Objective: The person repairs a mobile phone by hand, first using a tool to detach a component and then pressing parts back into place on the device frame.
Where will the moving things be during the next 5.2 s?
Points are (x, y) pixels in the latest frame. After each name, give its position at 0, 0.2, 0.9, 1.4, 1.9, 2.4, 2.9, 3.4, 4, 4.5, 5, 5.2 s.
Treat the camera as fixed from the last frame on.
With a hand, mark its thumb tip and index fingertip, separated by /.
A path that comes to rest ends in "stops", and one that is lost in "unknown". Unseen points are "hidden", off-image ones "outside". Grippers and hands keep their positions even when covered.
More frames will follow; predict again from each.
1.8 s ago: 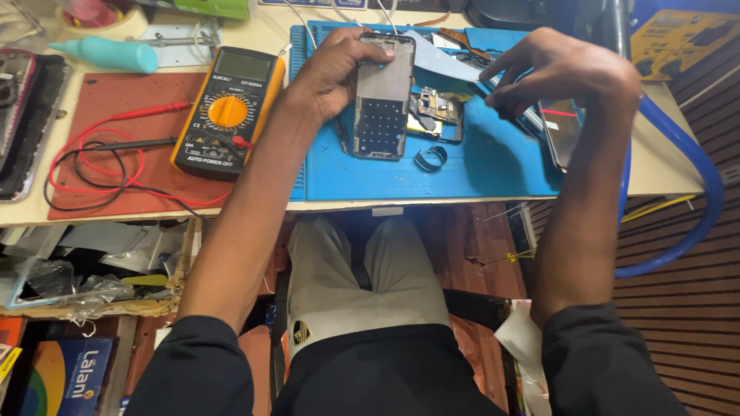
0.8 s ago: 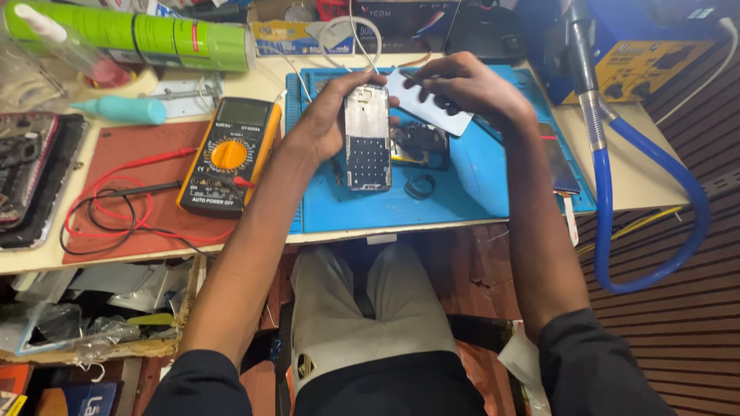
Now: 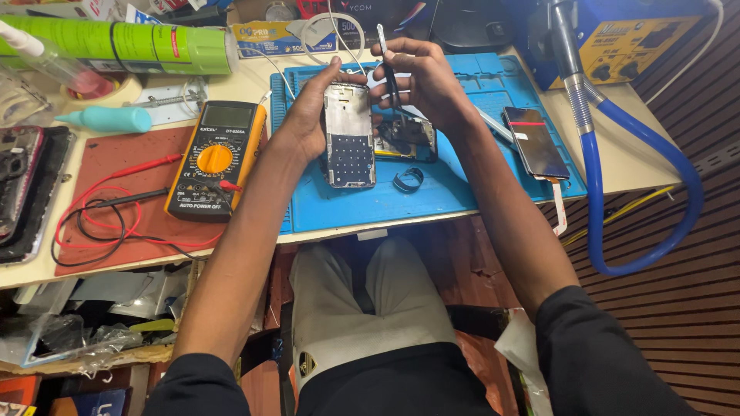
black tweezers: (388, 69) (385, 65) (395, 45) (401, 59) (395, 83) (395, 85) (393, 91) (397, 76) (394, 68) (397, 71) stops
left hand: (334, 58)/(362, 80) (334, 70)/(369, 78) (331, 65)/(367, 77) (326, 63)/(365, 77) (311, 61)/(357, 66) (312, 60)/(354, 66) (317, 59)/(352, 72) (322, 67)/(354, 82) (328, 67)/(353, 82) stops
right hand: (390, 55)/(376, 53) (397, 41)/(389, 43) (370, 58)/(378, 50) (370, 64)/(382, 59) (362, 80)/(364, 72) (360, 80)/(364, 75) (354, 90)/(362, 82) (357, 85)/(369, 73) (358, 86)/(366, 71) (355, 86)/(368, 74) stops

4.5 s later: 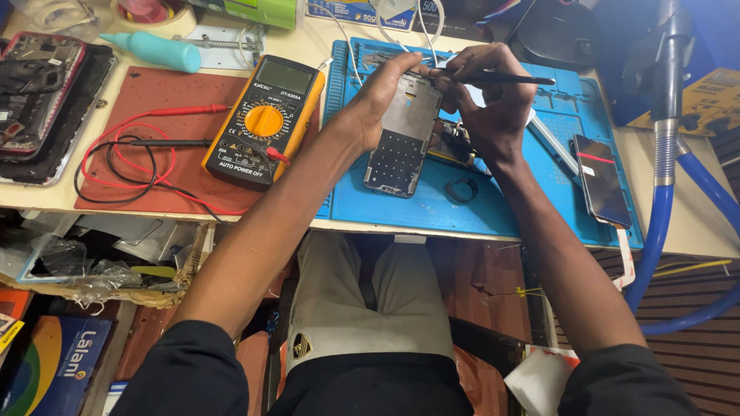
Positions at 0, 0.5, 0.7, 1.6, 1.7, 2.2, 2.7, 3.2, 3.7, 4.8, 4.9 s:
silver phone frame with black dotted panel: (402, 133) (402, 133) (402, 132) (408, 129) (406, 130) (405, 131) (410, 130) (413, 131) (420, 129) stops
left hand: (418, 53)/(437, 80) (417, 54)/(440, 82) (419, 51)/(439, 81) (425, 69)/(434, 77) (430, 69)/(434, 77) (431, 72)/(433, 77) (424, 63)/(450, 78) (427, 69)/(438, 65) (438, 73)/(433, 64) (430, 61)/(429, 56) (430, 65)/(426, 56)
right hand: (440, 82)/(461, 73) (437, 83)/(459, 74) (436, 82)/(459, 76) (443, 84)/(459, 83) (445, 83)/(461, 83) (444, 86)/(463, 87) (451, 82)/(472, 79) (460, 77)/(476, 73) (455, 75)/(473, 73) (451, 78)/(470, 74) (449, 74)/(468, 71)

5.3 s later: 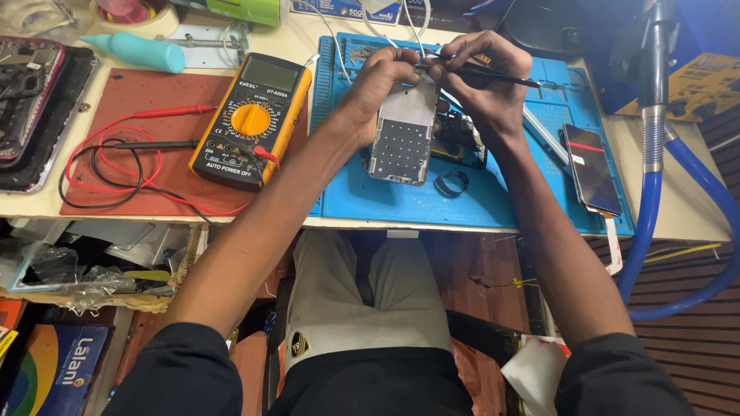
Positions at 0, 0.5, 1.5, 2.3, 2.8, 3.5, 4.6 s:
black tweezers: (482, 73) (484, 77) (479, 83) (462, 90) (460, 88) (470, 81) (477, 79)
left hand: (414, 77)/(418, 59) (414, 85)/(421, 64) (417, 81)/(418, 75) (407, 89)/(406, 79) (408, 86)/(406, 79) (403, 80)/(406, 74) (400, 72)/(411, 70)
right hand: (436, 71)/(454, 66) (439, 76)/(457, 73) (435, 85)/(451, 81) (427, 92)/(437, 88) (427, 88)/(436, 88) (429, 85)/(442, 82) (428, 81)/(444, 79)

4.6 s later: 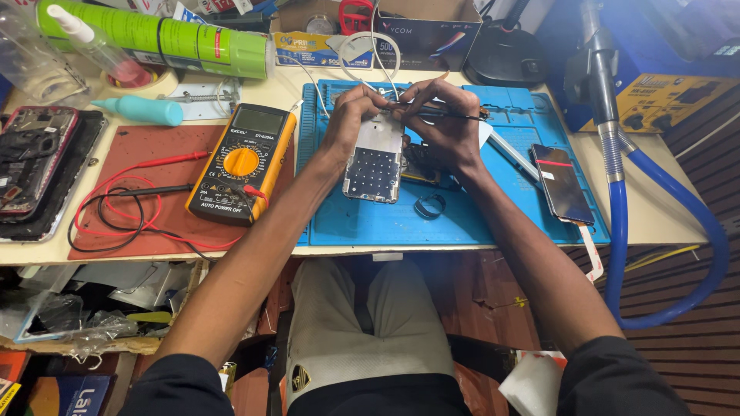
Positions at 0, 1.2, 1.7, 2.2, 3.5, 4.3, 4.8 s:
left hand: (373, 110)/(383, 107) (392, 117)/(383, 107) (400, 116)/(383, 106) (395, 119)/(397, 94) (395, 119)/(396, 96) (392, 123)/(394, 99) (395, 116)/(394, 99)
right hand: (397, 116)/(410, 113) (401, 117)/(414, 113) (400, 114)/(414, 110) (409, 103)/(422, 100) (407, 106)/(422, 103) stops

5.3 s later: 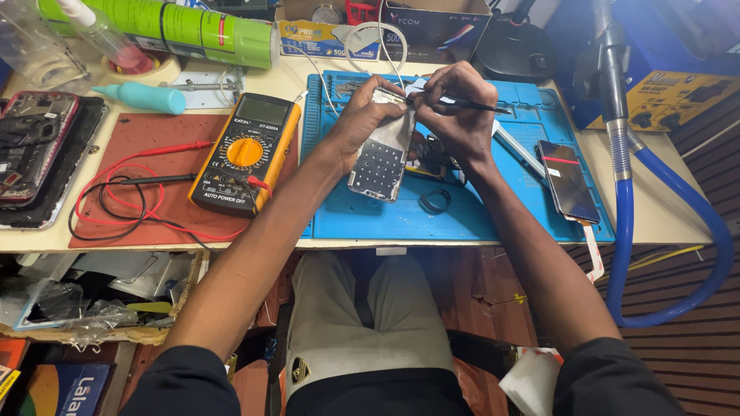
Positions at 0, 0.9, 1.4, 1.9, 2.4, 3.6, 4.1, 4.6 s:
black tweezers: (461, 103) (458, 102) (459, 104) (456, 108) (444, 115) stops
left hand: (402, 109)/(402, 92) (401, 99)/(403, 89) (381, 76)/(404, 90) (383, 78)/(401, 91) (385, 84)/(398, 92) stops
right hand: (417, 101)/(432, 101) (411, 103)/(428, 96) (413, 102)/(430, 102) (411, 103)/(426, 102) (407, 107)/(416, 106) stops

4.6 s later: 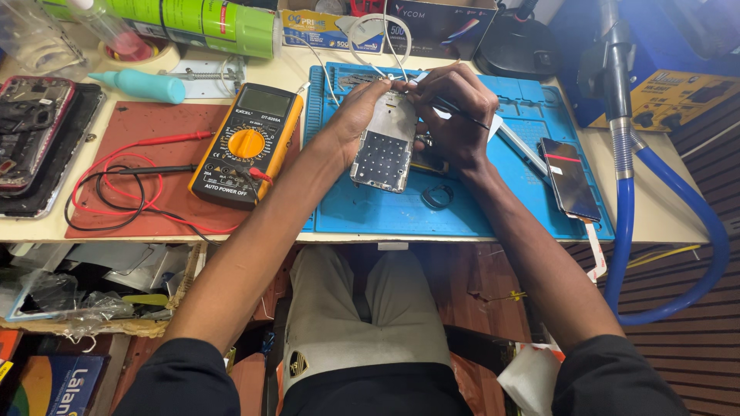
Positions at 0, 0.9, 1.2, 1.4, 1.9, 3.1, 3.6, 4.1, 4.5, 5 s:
black tweezers: (451, 110) (454, 108) (453, 108) (453, 108) (453, 108) (455, 107) (461, 104) (464, 94) (471, 92) (483, 82)
left hand: (391, 80)/(409, 87) (390, 81)/(412, 87) (390, 79)/(413, 87) (390, 79)/(411, 86) (391, 79)/(415, 86) (391, 78)/(414, 83) (393, 76)/(416, 81) (397, 68)/(420, 76) (408, 79)/(409, 79) (366, 47)/(412, 73)
right hand: (414, 96)/(425, 97) (416, 95)/(426, 95) (416, 95)/(427, 93) (416, 95)/(427, 94) (417, 94)/(427, 94) (419, 92)/(428, 92) (420, 87)/(431, 91) (424, 85)/(439, 86) (426, 83)/(442, 86) (441, 73)/(460, 65)

